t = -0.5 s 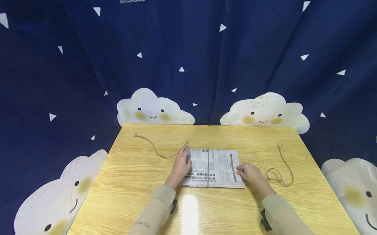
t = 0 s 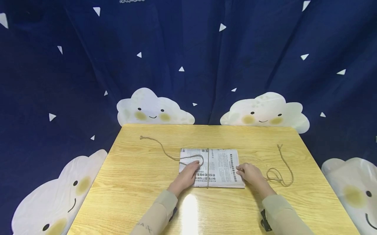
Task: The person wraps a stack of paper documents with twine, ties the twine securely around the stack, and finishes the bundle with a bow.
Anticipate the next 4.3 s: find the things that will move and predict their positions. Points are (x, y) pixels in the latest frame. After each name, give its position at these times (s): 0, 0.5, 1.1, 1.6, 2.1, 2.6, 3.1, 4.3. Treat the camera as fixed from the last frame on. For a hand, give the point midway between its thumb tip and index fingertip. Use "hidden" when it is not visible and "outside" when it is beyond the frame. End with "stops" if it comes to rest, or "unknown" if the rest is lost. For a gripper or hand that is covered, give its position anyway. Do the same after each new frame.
left hand: (199, 167) (193, 167) (190, 168) stops
right hand: (238, 171) (239, 171) (238, 169) (216, 162) (204, 162) (209, 160) (230, 151) (255, 172)

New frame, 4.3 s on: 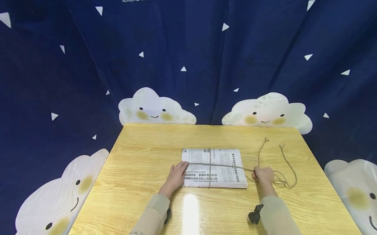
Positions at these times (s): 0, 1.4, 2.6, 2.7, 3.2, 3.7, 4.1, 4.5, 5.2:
right hand: (257, 173) (294, 161) (224, 147) (223, 147) (218, 146) (213, 145) (208, 151) (211, 153) (207, 159)

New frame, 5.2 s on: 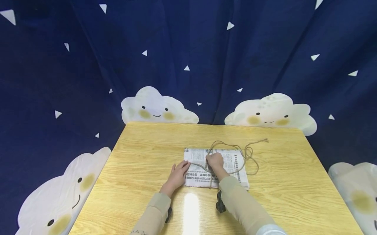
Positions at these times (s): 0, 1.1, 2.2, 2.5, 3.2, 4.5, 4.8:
stack of folded newspapers: (215, 168) (215, 168) (215, 168) (215, 168) (215, 168) (212, 161) (212, 161)
right hand: (209, 160) (210, 166) (221, 179) (217, 180) (226, 190) (221, 188) (236, 155)

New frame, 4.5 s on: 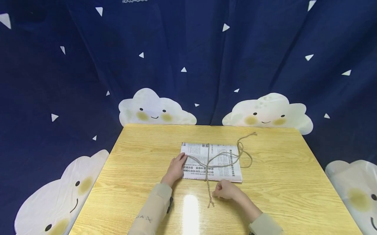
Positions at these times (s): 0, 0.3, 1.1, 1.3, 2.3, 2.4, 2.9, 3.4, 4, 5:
left hand: (187, 159) (197, 166) (208, 180) (206, 179) (194, 176) (192, 175) (193, 175) (197, 178) (193, 171) (191, 161)
right hand: (219, 189) (234, 155) (242, 158) (242, 157) (250, 152) (250, 153) (235, 152) (225, 155) (225, 162) (227, 169)

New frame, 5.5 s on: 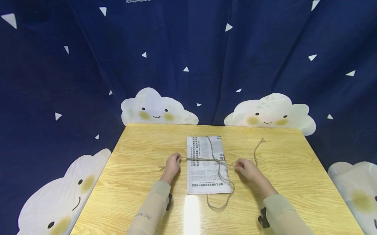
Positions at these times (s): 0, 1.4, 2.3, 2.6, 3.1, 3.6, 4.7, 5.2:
stack of folded newspapers: (207, 164) (207, 165) (208, 165) (208, 166) (207, 166) (215, 167) stops
left hand: (182, 158) (192, 162) (182, 161) (180, 162) (193, 162) (199, 161) (195, 163) (189, 163)
right hand: (237, 167) (226, 167) (233, 162) (233, 164) (225, 167) (231, 168) (233, 165) (235, 166)

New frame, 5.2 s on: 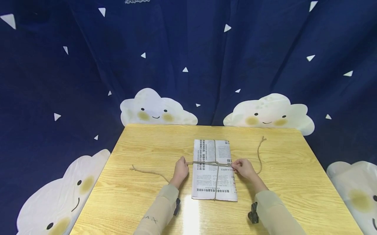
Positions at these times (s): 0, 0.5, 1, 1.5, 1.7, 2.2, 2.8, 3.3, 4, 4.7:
left hand: (189, 163) (195, 164) (200, 168) (195, 166) (194, 166) (194, 166) (185, 164) (186, 156) (189, 160) (188, 164)
right hand: (234, 166) (230, 165) (229, 170) (231, 169) (232, 169) (235, 171) (231, 172) (231, 171) (239, 168) (249, 168)

